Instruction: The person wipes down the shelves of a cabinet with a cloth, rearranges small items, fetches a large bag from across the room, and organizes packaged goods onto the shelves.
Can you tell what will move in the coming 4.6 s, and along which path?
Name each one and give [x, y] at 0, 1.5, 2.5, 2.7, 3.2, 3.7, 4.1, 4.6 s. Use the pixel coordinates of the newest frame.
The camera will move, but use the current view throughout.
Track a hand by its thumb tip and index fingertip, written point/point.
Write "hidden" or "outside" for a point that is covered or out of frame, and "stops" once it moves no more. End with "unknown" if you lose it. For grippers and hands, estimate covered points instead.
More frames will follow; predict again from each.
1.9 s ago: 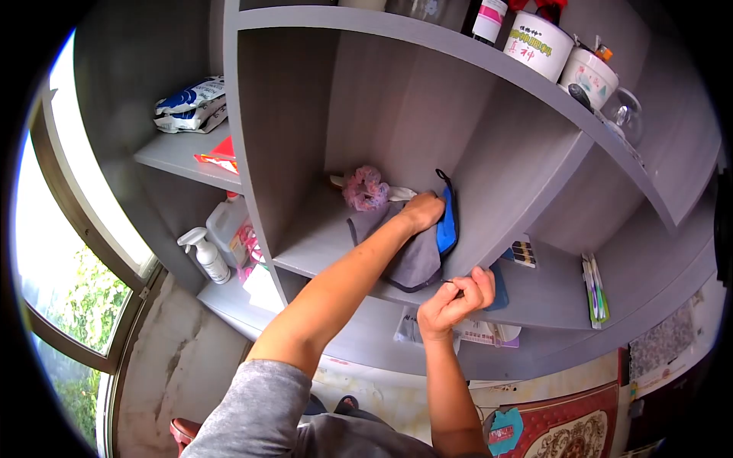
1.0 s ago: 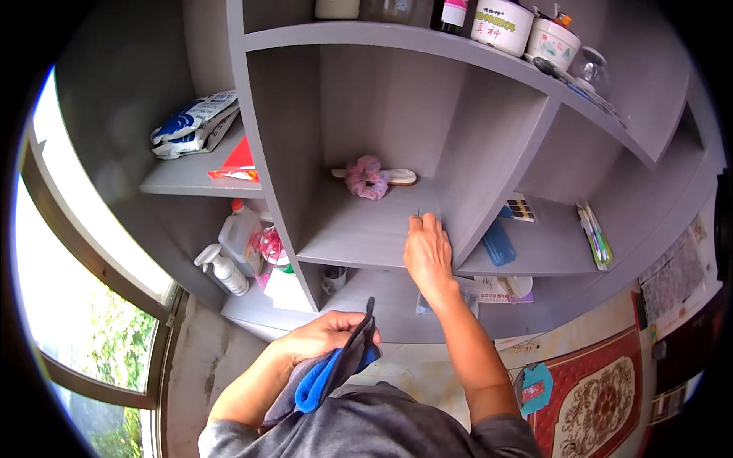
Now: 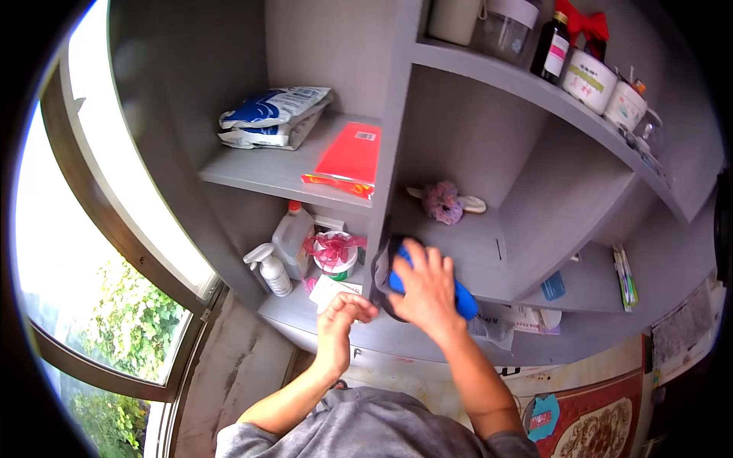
blue and gray cloth: [415, 281] [377, 284] [409, 133] [410, 130] [403, 130] [316, 369] [381, 363] [451, 242]
pack of red envelopes: [348, 158] [321, 173] [233, 208] [246, 212] [223, 228] [269, 131] [363, 138] [350, 149]
left hand: [354, 304]/[365, 305] [295, 212]/[296, 201] [202, 248]/[199, 239] [213, 247]/[215, 237] [190, 271]/[188, 253] [232, 160]/[230, 150] [336, 141]/[321, 143] [346, 168]/[348, 140]
right hand: [397, 294]/[398, 262] [379, 305]/[406, 240] [352, 119]/[362, 108] [355, 112]/[369, 101] [347, 129]/[363, 115] [307, 372]/[295, 349] [387, 367]/[374, 342] [444, 252]/[461, 231]

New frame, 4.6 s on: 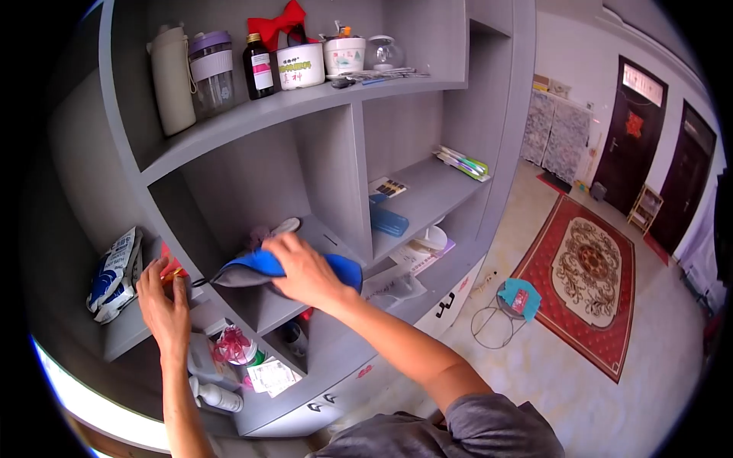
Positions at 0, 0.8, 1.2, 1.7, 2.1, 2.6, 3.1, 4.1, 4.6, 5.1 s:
blue and gray cloth: [273, 268] [230, 356] [239, 362] [236, 363] [235, 365] [241, 362] [235, 378] [355, 375] [247, 375] [228, 404]
pack of red envelopes: [170, 263] [181, 249] stops
stack of white and blue packets: [117, 275] [117, 275] [117, 275] [117, 269] [115, 259] [120, 262] [108, 319] [292, 273] stops
left hand: [172, 278]/[160, 260] [230, 379]/[193, 353] [135, 313]/[98, 276] [137, 292]/[109, 260] [112, 268]/[97, 254] [124, 289]/[110, 260] [76, 347]/[87, 330] [263, 289]/[277, 286] [208, 388]/[219, 393] [189, 417]/[201, 406]
right hand: [275, 279]/[271, 256] [215, 384]/[199, 330] [221, 376]/[213, 331] [220, 381]/[211, 341] [219, 384]/[209, 349] [234, 389]/[215, 349] [236, 407]/[207, 376] [354, 363]/[346, 351] [261, 388]/[249, 372] [226, 353]/[225, 353]

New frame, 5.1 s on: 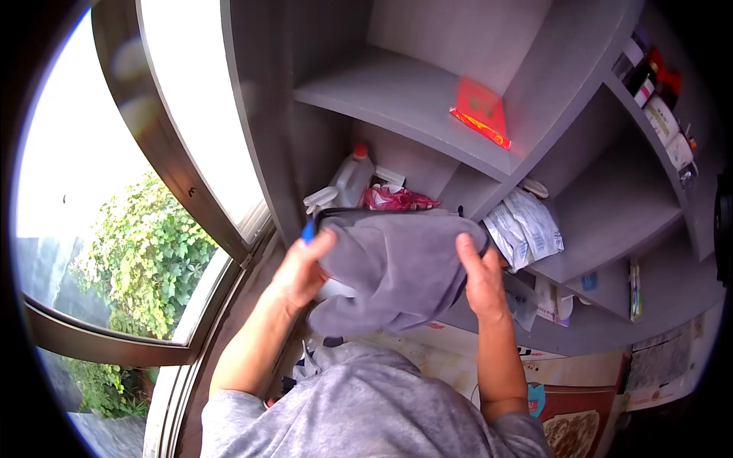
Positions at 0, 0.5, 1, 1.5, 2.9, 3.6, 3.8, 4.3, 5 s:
blue and gray cloth: [392, 266] [397, 269] [401, 291] [387, 265] [448, 63] [350, 73] [326, 64] outside [338, 37]
left hand: [327, 231]/[344, 231] [325, 250]/[328, 239] [306, 243]/[303, 252] [301, 187]/[319, 202] [452, 89]/[454, 73] [347, 85]/[356, 75] [343, 40]/[372, 30] outside [365, 69]/[365, 63]
right hand: [463, 236]/[447, 229] [458, 268]/[464, 239] [487, 268]/[486, 265] [473, 238]/[458, 228] [447, 116]/[463, 114] [447, 120]/[461, 120] [443, 99]/[459, 84] [412, 103]/[425, 101] [414, 107]/[425, 98]

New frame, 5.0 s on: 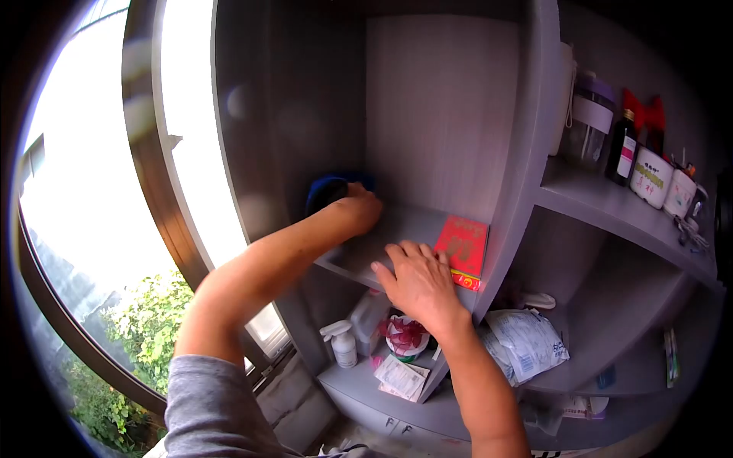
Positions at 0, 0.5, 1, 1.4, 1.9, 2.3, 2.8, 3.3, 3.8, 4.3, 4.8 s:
blue and gray cloth: [334, 195] [290, 67] [249, 86] [260, 240] [292, 343] [314, 411] [355, 309] [337, 284] [321, 257] [395, 238] [363, 60]
left hand: [358, 224]/[359, 216] [296, 92]/[317, 69] [273, 87]/[313, 55] [286, 266]/[292, 240] [311, 359]/[312, 344] [313, 398]/[329, 389] [320, 385]/[322, 354] [361, 412]/[378, 404] [316, 345]/[320, 326] [355, 231]/[348, 203] [353, 230]/[341, 198]
right hand: [380, 265]/[395, 253] [379, 263]/[394, 248] [374, 268]/[391, 251] [376, 267]/[391, 252] [377, 266]/[393, 251] [367, 265]/[378, 244] [364, 298]/[373, 266] [324, 275]/[326, 245] [331, 268]/[333, 242] [379, 218]/[375, 200] [357, 45]/[376, 36]

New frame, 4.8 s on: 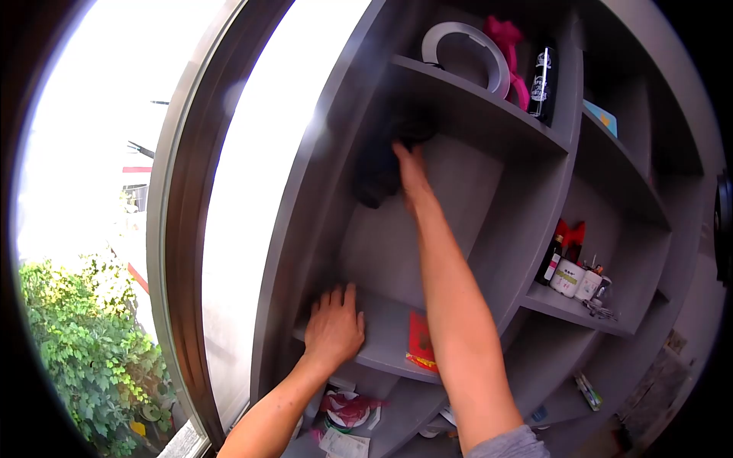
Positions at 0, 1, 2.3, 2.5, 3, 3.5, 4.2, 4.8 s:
blue and gray cloth: [387, 158] [519, 142] [513, 237] [459, 276] [462, 190] [393, 273] [432, 321] [356, 319]
pack of red envelopes: [421, 340] [421, 340] [421, 340] [421, 340] [421, 340] [421, 340] [416, 355] [434, 350]
left hand: [359, 315]/[348, 284] [392, 285]/[388, 254] [533, 214]/[513, 200] [482, 240]/[463, 232] [485, 200]/[489, 176] [408, 299]/[419, 298] [449, 311]/[438, 295] [371, 306]/[354, 291]
right hand: [395, 145]/[402, 139] [530, 170]/[525, 148] [555, 207]/[572, 185] [553, 206]/[571, 184] [552, 203]/[566, 183] [542, 209]/[570, 187] [404, 381]/[419, 352] [411, 379]/[428, 355]

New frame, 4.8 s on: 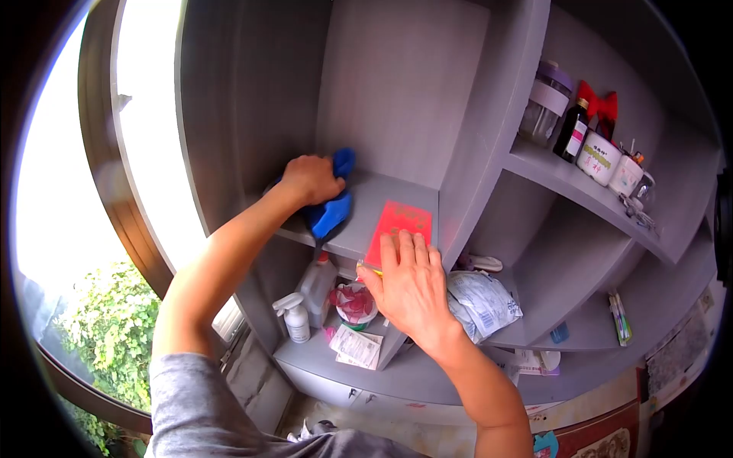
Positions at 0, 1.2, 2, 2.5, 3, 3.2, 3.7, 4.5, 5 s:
blue and gray cloth: [326, 200] [438, 315] [486, 376] [497, 389] [572, 410] [564, 417] [569, 418] [609, 432] outside
left hand: [338, 184]/[322, 170] [437, 320]/[440, 281] [412, 375]/[419, 371] [450, 387]/[452, 392] [448, 383]/[435, 397] [460, 388]/[448, 400] [531, 406]/[525, 414] [597, 433]/[597, 430] outside
right hand: [364, 268]/[390, 238] [439, 366]/[464, 328] [480, 398]/[511, 379] [492, 407]/[514, 391] [580, 413]/[584, 409] [580, 425]/[574, 417] [585, 419]/[579, 418] [629, 436]/[628, 427] unknown

